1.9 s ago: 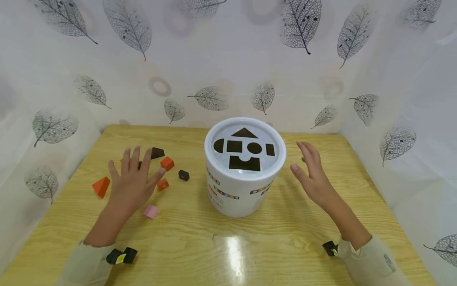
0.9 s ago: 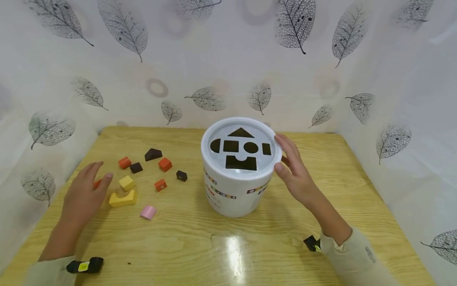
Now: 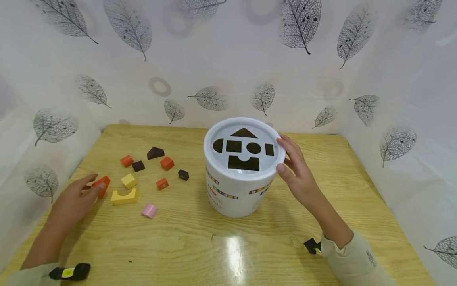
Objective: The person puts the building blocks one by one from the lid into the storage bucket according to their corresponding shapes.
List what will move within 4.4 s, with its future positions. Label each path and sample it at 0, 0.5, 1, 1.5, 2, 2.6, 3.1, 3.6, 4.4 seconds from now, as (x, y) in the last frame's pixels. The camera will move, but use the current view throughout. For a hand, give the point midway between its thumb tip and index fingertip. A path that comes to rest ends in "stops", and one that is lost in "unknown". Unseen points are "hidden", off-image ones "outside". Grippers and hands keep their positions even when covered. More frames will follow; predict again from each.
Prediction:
orange triangular block: (101, 186) (101, 185) (102, 186) (105, 185) (104, 183) (113, 172) (135, 159) (169, 143) (210, 124)
left hand: (99, 179) (102, 183) (102, 185) (103, 185) (102, 181) (108, 171) (132, 158) (165, 142) (205, 121)

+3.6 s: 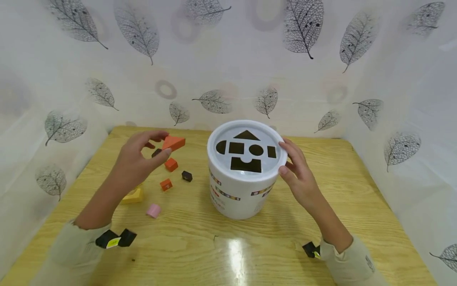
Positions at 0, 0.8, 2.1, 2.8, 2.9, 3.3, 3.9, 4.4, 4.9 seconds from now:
orange triangular block: (174, 143) (214, 126) (253, 133) (250, 135) (248, 138) hidden hidden hidden hidden
left hand: (169, 142) (209, 123) (250, 130) (249, 133) (249, 133) (247, 130) (222, 124) (193, 130) (173, 141)

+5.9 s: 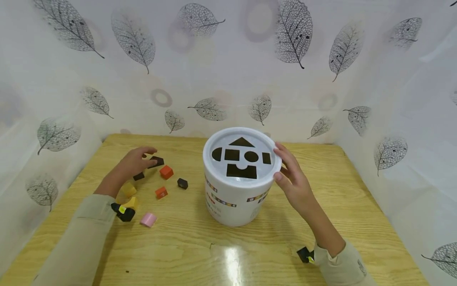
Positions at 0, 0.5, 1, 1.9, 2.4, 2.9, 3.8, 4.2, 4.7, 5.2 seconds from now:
dark brown triangular block: (156, 162) (156, 162) (156, 162) (165, 151) (170, 149) (178, 145) (201, 141) (214, 139) (232, 136) (241, 134)
left hand: (156, 155) (155, 158) (154, 159) (163, 148) (169, 148) (177, 144) (196, 137) (208, 136) (227, 133) (236, 133)

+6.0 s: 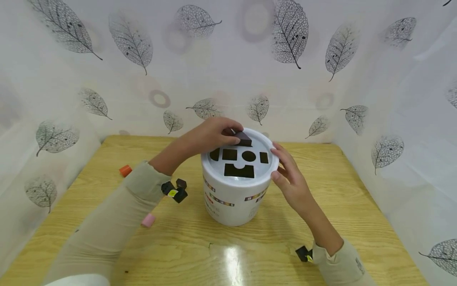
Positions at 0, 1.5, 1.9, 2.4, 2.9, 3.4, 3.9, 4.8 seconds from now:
orange cube block: (165, 173) (165, 173) (165, 173) (165, 173) (165, 173) (165, 172) (164, 170) (166, 156)
left hand: (242, 136) (191, 139) (174, 151) (165, 161) (165, 168) (167, 171) (165, 168) (169, 153)

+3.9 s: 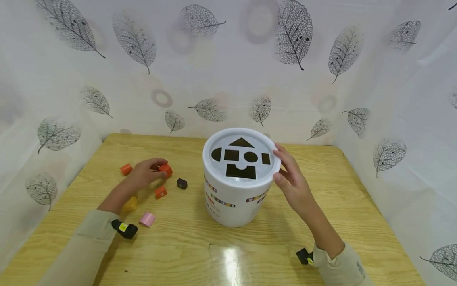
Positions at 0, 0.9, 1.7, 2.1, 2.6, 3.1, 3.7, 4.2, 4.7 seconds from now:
orange cube block: (166, 170) (169, 155) (182, 141) (196, 140) (216, 142) (229, 146) (232, 153) hidden hidden
left hand: (167, 168) (171, 152) (183, 139) (197, 139) (217, 140) (229, 144) (233, 152) (228, 148) (198, 146)

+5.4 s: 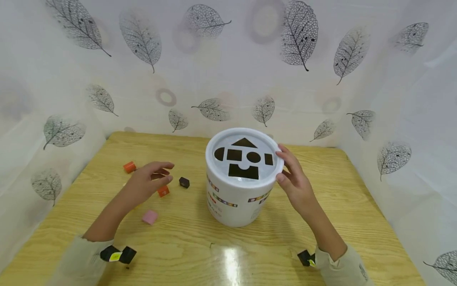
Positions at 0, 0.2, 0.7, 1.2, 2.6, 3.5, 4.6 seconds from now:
small orange half-round block: (164, 191) (164, 191) (164, 191) (164, 190) (172, 179) (183, 179) (204, 158)
left hand: (172, 172) (166, 178) (162, 187) (163, 191) (173, 175) (183, 178) (206, 159)

